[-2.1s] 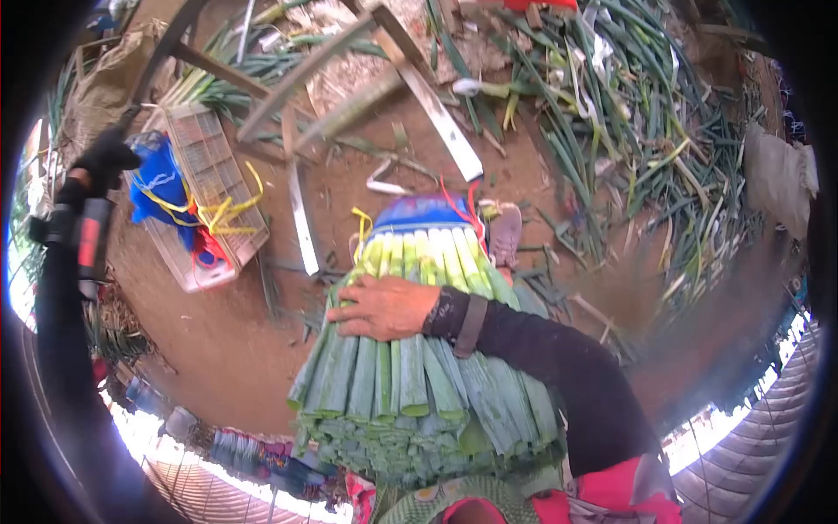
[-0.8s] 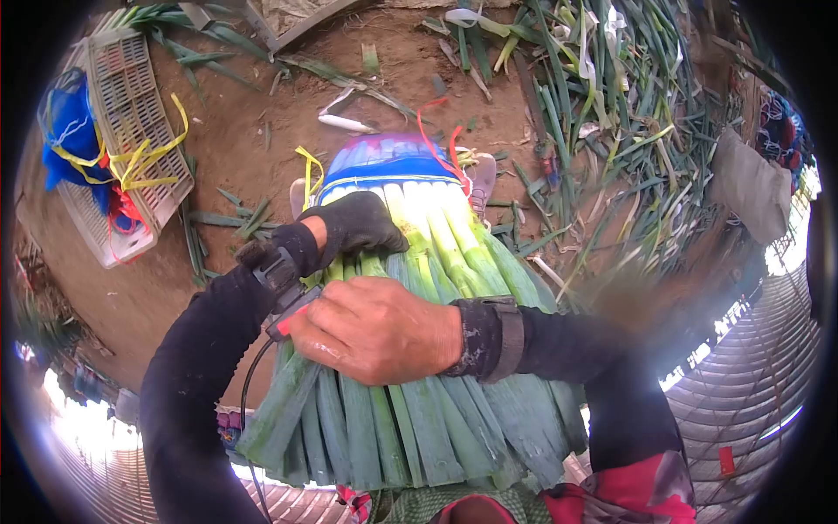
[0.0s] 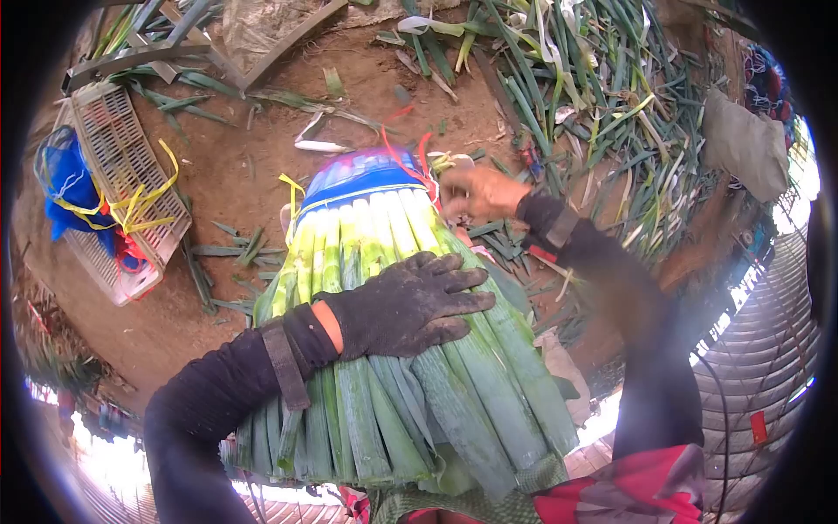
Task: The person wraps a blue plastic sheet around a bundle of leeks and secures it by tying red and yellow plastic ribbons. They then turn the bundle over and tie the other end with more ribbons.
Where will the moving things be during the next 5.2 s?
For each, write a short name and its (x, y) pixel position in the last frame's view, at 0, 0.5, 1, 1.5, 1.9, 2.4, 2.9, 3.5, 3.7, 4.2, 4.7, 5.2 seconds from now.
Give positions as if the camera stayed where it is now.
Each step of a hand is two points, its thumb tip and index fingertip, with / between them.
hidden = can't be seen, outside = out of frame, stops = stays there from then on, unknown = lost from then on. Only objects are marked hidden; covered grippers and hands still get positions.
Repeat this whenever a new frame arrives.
bundle of leeks: (393, 327) (402, 326) (425, 329) (368, 338) (362, 340) (362, 337) (357, 332) (356, 328) (356, 326) (351, 322) (367, 327) (380, 337)
blue mesh bag: (364, 179) (377, 178) (399, 178) (329, 186) (305, 195) (331, 187) (327, 187) (327, 182) (324, 185) (318, 189) (309, 194) (308, 202)
left hand: (456, 327)/(488, 299) (455, 327)/(491, 297) (462, 326)/(489, 296) (454, 328)/(482, 300) (446, 329)/(459, 313) (453, 324)/(474, 292) (451, 324)/(473, 294) (456, 315)/(475, 284) (456, 312)/(472, 291) (447, 319)/(465, 296) (486, 307)/(490, 267) (493, 300)/(486, 261)
right hand: (443, 210)/(448, 196) (443, 219)/(446, 219) (512, 268)/(500, 257) (377, 238)/(355, 234) (355, 239)/(354, 230) (380, 177)/(375, 163) (378, 172)/(368, 166) (353, 175)/(367, 173) (356, 176)/(357, 175) (347, 182)/(348, 182) (357, 180)/(349, 175) (356, 194)/(350, 182)

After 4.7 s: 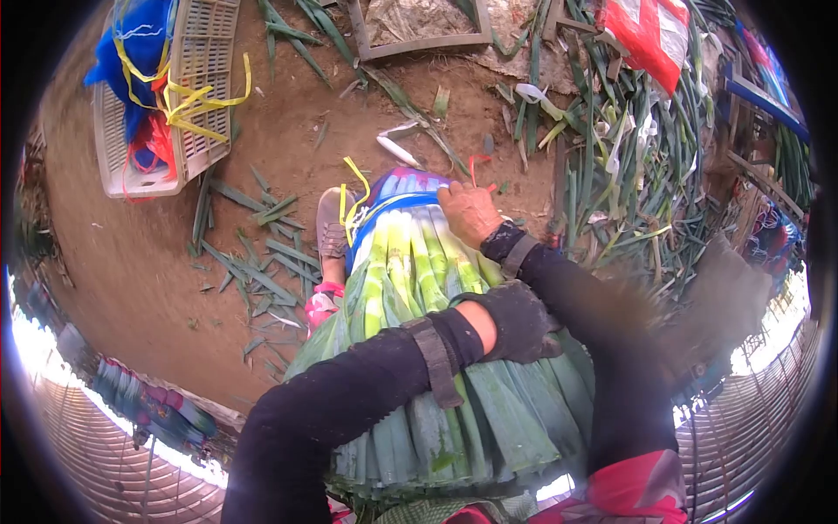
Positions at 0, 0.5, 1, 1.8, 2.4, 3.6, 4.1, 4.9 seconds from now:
bundle of leeks: (432, 341) (434, 353) (433, 345) (455, 354) (459, 361) (416, 370) (402, 376) (412, 366)
blue mesh bag: (401, 194) (399, 201) (412, 196) (408, 201) (457, 217) (423, 228) (396, 244) (395, 228)
left hand: (556, 351)/(557, 323) (560, 347)/(552, 317) (555, 337)/(535, 312) (475, 245)/(468, 239) (413, 204)/(415, 192) (377, 237)/(384, 230) (336, 295)/(344, 281) (356, 270)/(356, 260)
right hand: (452, 204)/(447, 198) (452, 217)/(447, 204) (479, 203)/(468, 186) (497, 243)/(499, 239) (479, 295)/(487, 261) (479, 310)/(475, 283) (487, 312)/(484, 290) (498, 297)/(501, 288)

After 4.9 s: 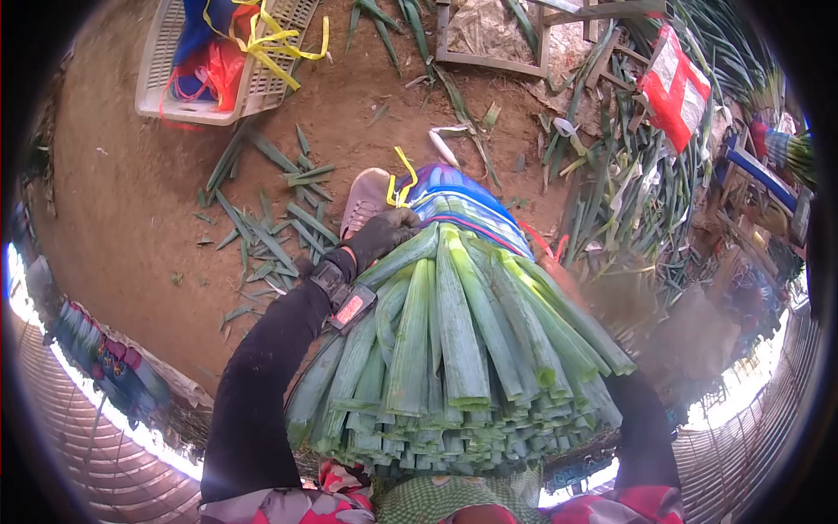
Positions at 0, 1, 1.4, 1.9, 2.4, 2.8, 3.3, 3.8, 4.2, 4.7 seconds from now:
bundle of leeks: (452, 334) (464, 333) (473, 339) (507, 355) (580, 375) (578, 378) (595, 385) (603, 387) (575, 381) (536, 362)
blue mesh bag: (461, 207) (467, 204) (474, 207) (527, 258) (615, 290) (618, 301) (619, 315) (620, 317) (609, 314) (580, 287)
left hand: (421, 234)/(417, 228) (396, 235)/(398, 237) (404, 273)/(397, 268) (422, 313)/(421, 298) (627, 290)/(615, 282) (606, 348)/(588, 322) (610, 354)/(604, 334) (612, 356)/(605, 341) (607, 351)/(597, 333) (609, 347)/(600, 325)
right hand: (533, 282)/(535, 277) (542, 272)/(539, 263) (548, 272)/(543, 264) (586, 359)/(595, 356) (596, 357)/(602, 351) (637, 369)/(649, 349) (593, 386)/(601, 368) (612, 382)/(616, 376) (547, 326)/(544, 320) (533, 294)/(536, 291)

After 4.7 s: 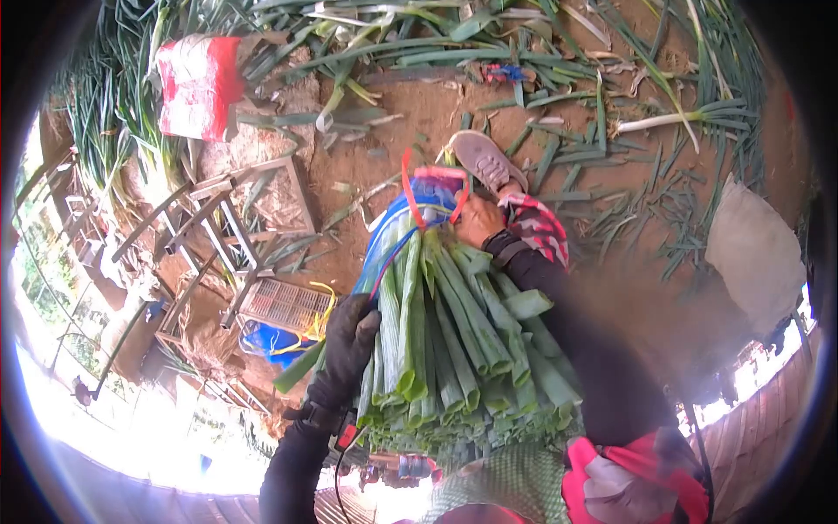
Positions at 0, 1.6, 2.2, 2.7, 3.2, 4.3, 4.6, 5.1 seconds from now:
bundle of leeks: (445, 327) (439, 382) (409, 383) (409, 373) (399, 373) (393, 403) (394, 427) (424, 395)
blue mesh bag: (399, 223) (418, 294) (348, 291) (340, 278) (332, 281) (308, 324) (325, 302) (357, 267)
red plastic ribbon: (429, 203) (429, 203) (407, 221) (405, 226) (521, 173) (571, 178) (553, 153) (478, 218)
left hand: (376, 316)/(370, 301) (357, 390)/(347, 401) (327, 370)/(318, 357) (319, 368)/(313, 344) (315, 367)/(310, 341) (321, 366)/(314, 341) (319, 386)/(297, 376) (325, 368)/(315, 343)
right hand: (458, 216)/(462, 202) (547, 388)/(548, 379) (429, 295)/(398, 285) (435, 266)/(405, 259) (467, 213)/(461, 196) (641, 162)/(619, 180) (608, 117)/(586, 127) (479, 243)/(476, 249)

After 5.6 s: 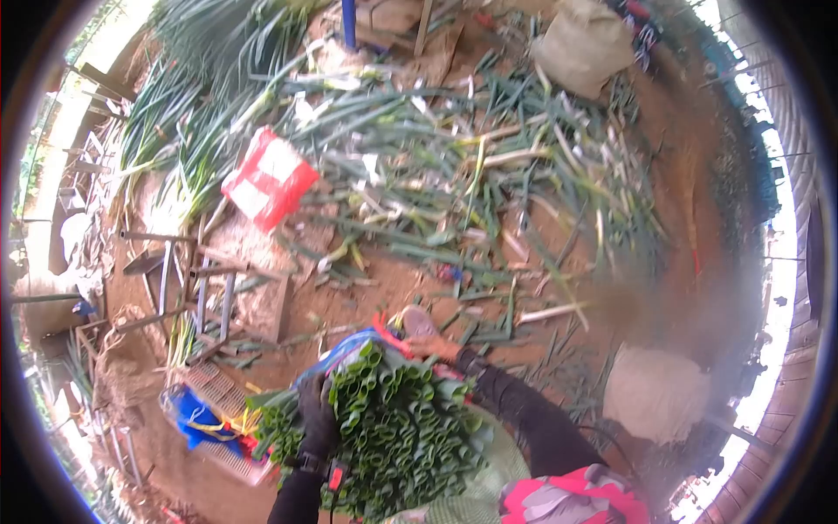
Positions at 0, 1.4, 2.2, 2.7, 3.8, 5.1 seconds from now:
bundle of leeks: (386, 426) (357, 444) (376, 429) (372, 430) (371, 431) (333, 389)
blue mesh bag: (347, 350) (316, 385) (320, 399) (316, 384) (322, 378) hidden
red plastic ribbon: (390, 335) (404, 397) (447, 378) (431, 400) (426, 395) (395, 375)
left hand: (331, 393)/(328, 380) (245, 465)/(246, 454) (324, 439)/(327, 428) (325, 415)/(328, 414) (316, 460)/(323, 456) (263, 410)/(271, 406)
right hand: (410, 352)/(401, 345) (423, 422)/(429, 430) (466, 389)/(464, 390) (439, 401)/(435, 405) (441, 389)/(441, 388) (424, 418)/(421, 395)

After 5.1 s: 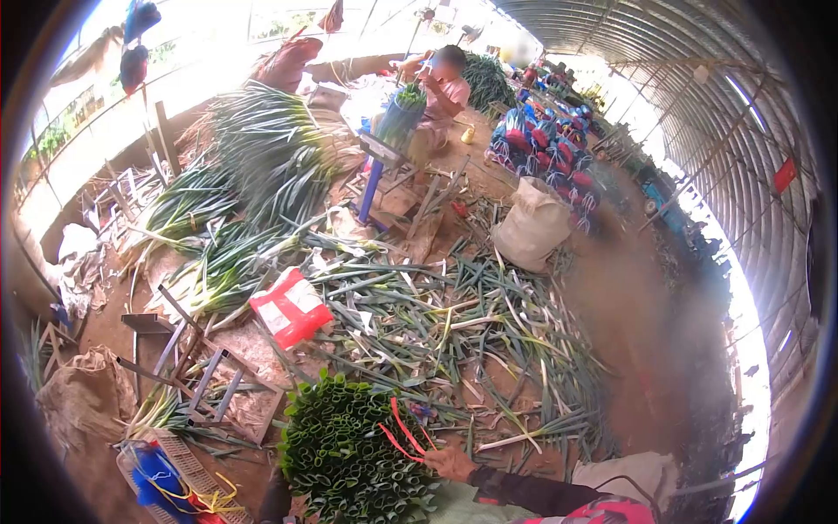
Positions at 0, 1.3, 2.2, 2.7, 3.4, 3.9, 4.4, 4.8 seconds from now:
bundle of leeks: (356, 448) (369, 485) (365, 497) outside (329, 520) (341, 497) outside outside
blue mesh bag: hidden hidden (314, 454) (307, 493) (283, 488) (313, 468) outside outside
red plastic ribbon: (406, 436) (429, 465) (428, 488) (427, 506) (404, 480) (411, 448) outside (337, 445)
left hand: (286, 464)/(293, 463) outside/(328, 522) (318, 484)/(313, 482) outside (275, 497)/(273, 498) (432, 466)/(433, 470) outside (337, 501)/(344, 508)
right hand: (426, 466)/(421, 454) (465, 481)/(465, 479) (457, 503)/(462, 507) (469, 510)/(474, 515) (439, 477)/(444, 487) (437, 463)/(437, 474) outside (346, 453)/(327, 441)

